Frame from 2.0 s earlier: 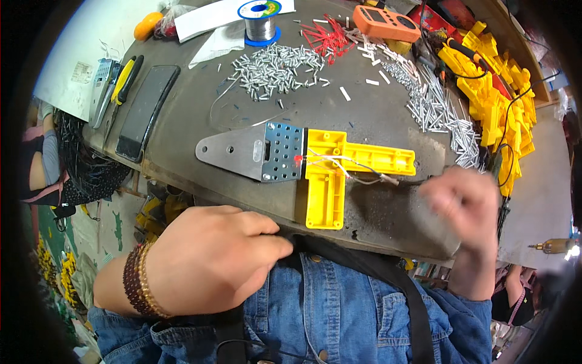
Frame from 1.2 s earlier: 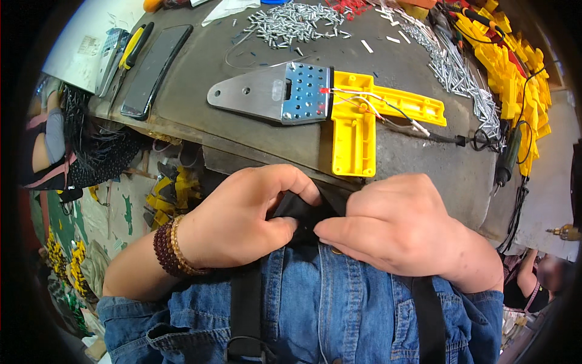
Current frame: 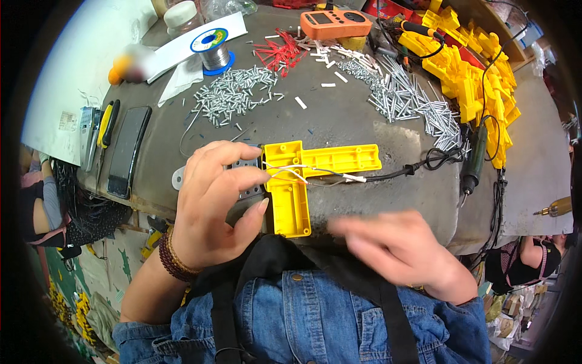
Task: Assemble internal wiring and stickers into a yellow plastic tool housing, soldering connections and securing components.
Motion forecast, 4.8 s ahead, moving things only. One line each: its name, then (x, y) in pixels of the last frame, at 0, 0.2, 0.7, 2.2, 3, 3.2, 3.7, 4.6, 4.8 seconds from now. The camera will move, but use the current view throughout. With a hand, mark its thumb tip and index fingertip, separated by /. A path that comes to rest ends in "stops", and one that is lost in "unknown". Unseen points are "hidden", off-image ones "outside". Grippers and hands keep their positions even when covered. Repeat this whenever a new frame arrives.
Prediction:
yellow tool housing with metal plate and wiring: (280, 175) (288, 172) (289, 169) (294, 173) (293, 174) (285, 170) (292, 173) (295, 181) (296, 180)
green and orange screwdriver: hidden hidden hidden hidden hidden hidden (409, 60) (449, 106) (420, 96)
left hand: (252, 203)/(260, 176) (265, 199)/(274, 182) (272, 194)/(287, 179) (292, 193)/(283, 185) (290, 183)/(282, 168) (268, 198)/(262, 187) (252, 188)/(256, 170) (291, 173)/(294, 168) (294, 170)/(296, 165)
right hand: (351, 247)/(338, 224) (349, 212)/(338, 181) (376, 220)/(345, 208) (338, 190)/(336, 181) (330, 181)/(337, 172) (348, 177)/(349, 151) (414, 70)/(415, 71) (442, 112)/(415, 68) (411, 66)/(393, 48)

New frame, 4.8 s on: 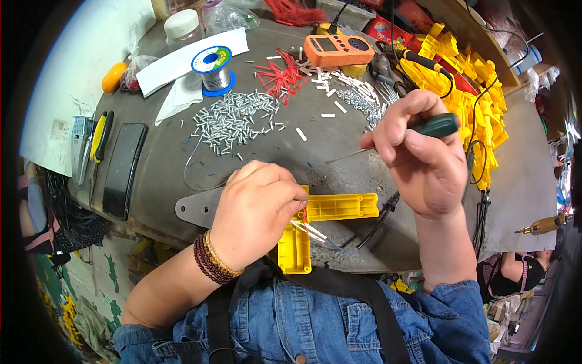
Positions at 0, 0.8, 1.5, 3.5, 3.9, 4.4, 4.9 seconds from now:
yellow tool housing with metal plate and wiring: (296, 217) (293, 228) (291, 235) (296, 211) (290, 216) (293, 210) (297, 219)
yellow plastic housing cover: hidden hidden hidden (429, 94) (495, 179) (462, 195) (402, 214)
green and orange screwdriver: (414, 135) (360, 192) hidden (314, 129) stops
left hand: (293, 205)/(295, 200) (290, 205)/(293, 198) (351, 142)/(347, 126) (282, 226)/(286, 206) (292, 228)/(294, 208) (292, 218)/(293, 207) (289, 218)/(298, 192)
right hand: (415, 130)/(399, 103) (383, 171)/(337, 217) (340, 128)/(289, 140) (422, 108)/(426, 91) (526, 188)/(503, 153) (423, 237)/(413, 203) (357, 213)/(372, 172)

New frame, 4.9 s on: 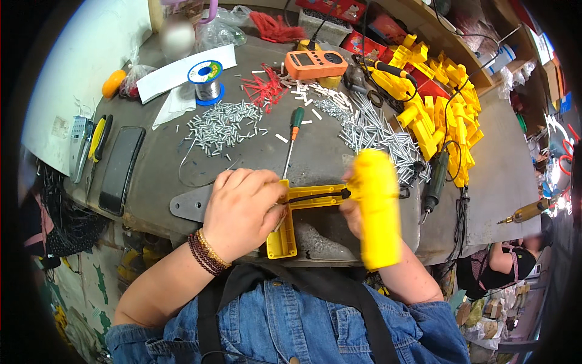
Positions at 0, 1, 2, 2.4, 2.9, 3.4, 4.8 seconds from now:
yellow tool housing with metal plate and wiring: (280, 207) (260, 225) (273, 213) (262, 202) (263, 204) (255, 209) (261, 206)
yellow plastic housing cover: (375, 200) (295, 208) (321, 199) (335, 196) (288, 207) (284, 227) (314, 199)
long silver screw: hidden hidden hidden (378, 126) (315, 159) hidden hidden
left hand: (273, 210)/(281, 184) (290, 199)/(286, 175) (303, 214)/(317, 187) (314, 221)/(336, 188) (306, 184)/(306, 174) (318, 181)/(317, 176) (304, 186)/(311, 175)
right hand: (335, 203)/(346, 165) (323, 194)/(325, 177) (368, 147)/(366, 144) (372, 132)/(373, 125) (353, 184)/(349, 171) (318, 219)/(313, 212) (271, 140)/(272, 135)

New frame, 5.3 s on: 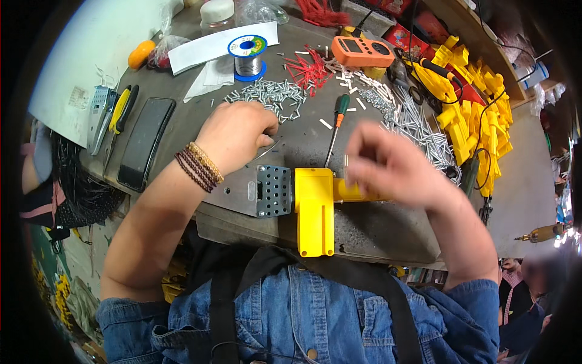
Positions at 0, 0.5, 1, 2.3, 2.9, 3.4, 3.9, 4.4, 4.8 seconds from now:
yellow plastic housing cover: (318, 196) (320, 198) (321, 198) (322, 197) (322, 197) (322, 197) (364, 195) (377, 194) (371, 191)
dark green electric screwdriver: (469, 177) (469, 177) (469, 177) (469, 177) (469, 177) (469, 178) (484, 215) (468, 198) (485, 180)
left hand: (267, 139)/(268, 129) (307, 262)/(308, 250) (307, 261)/(302, 250) (294, 157)/(291, 154) (249, 138)/(238, 123) (164, 141)/(139, 118) (354, 209)/(363, 178) (370, 209)/(375, 182) (365, 207)/(369, 178)
right hand: (345, 171)/(350, 165) (337, 257)/(338, 243) (391, 210)/(393, 203) (354, 158)/(351, 150) (386, 183)/(386, 180) (467, 186)/(479, 179) (487, 218)/(493, 185) (469, 208)/(470, 164) (483, 206)/(483, 150)

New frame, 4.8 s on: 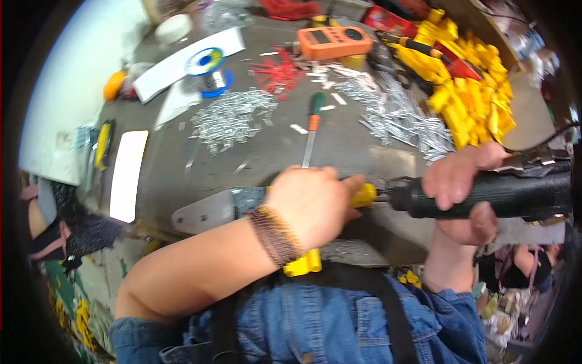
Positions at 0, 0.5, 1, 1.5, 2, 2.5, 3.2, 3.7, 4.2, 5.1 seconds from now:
yellow tool housing with metal plate and wiring: (268, 205) (273, 207) (272, 203) (275, 196) (281, 173) (286, 171) (305, 227) (306, 220) (307, 225) (288, 215)
yellow plastic housing cover: (356, 197) (358, 198) (358, 200) (360, 189) (359, 161) (362, 162) (337, 229) (329, 219) (332, 224) (312, 216)
dark green electric screwdriver: (482, 194) (482, 194) (480, 161) (496, 182) (441, 270) (468, 306) (514, 290) (408, 166) (368, 142) (429, 214)
left hand: (352, 213)/(355, 180) (353, 209)/(349, 190) (348, 214)/(350, 180) (347, 204)/(346, 175) (352, 181)/(341, 162) (341, 180)/(336, 166) (343, 204)/(330, 186) (326, 212)/(310, 198) (327, 213)/(312, 198) (282, 234)/(301, 188)
right hand: (480, 221)/(481, 146) (431, 231)/(437, 168) (447, 201)/(429, 138) (473, 253)/(475, 176) (373, 336)/(373, 273) outside/(386, 338) outside (353, 231)/(357, 151) (374, 234)/(339, 151) (469, 213)/(459, 189)

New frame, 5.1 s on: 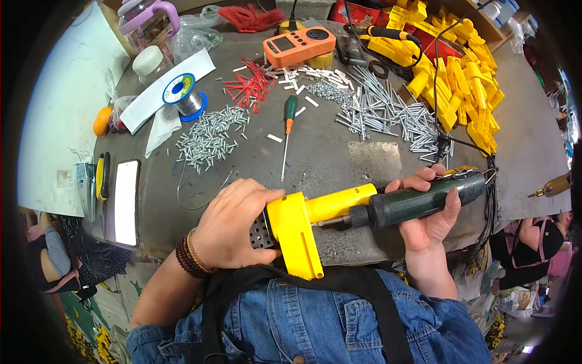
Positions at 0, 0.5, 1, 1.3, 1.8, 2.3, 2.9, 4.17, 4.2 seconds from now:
yellow tool housing with metal plate and wiring: (271, 223) (272, 224) (276, 217) (273, 220) (273, 220) (279, 216) (281, 217) stops
yellow plastic housing cover: (296, 221) (296, 223) (299, 217) (296, 220) (296, 220) (303, 216) (306, 218) (314, 215) (310, 214)
dark green electric screwdriver: (414, 203) (410, 207) (412, 210) (409, 213) (407, 215) (410, 211) stops
left hand: (270, 242)/(280, 195) (271, 242)/(280, 198) (273, 236)/(289, 191) (333, 143)/(329, 136) (330, 136)/(328, 133) (262, 225)/(260, 220) (268, 238)/(261, 232) (278, 236)/(269, 230) (280, 235)/(270, 230)
right hand: (458, 195)/(444, 171) (457, 204)/(444, 175) (450, 216)/(438, 180) (450, 223)/(436, 182) (446, 226)/(433, 188) (456, 221)/(440, 178) (461, 217)/(445, 183) (453, 213)/(442, 190) (453, 213)/(442, 190)

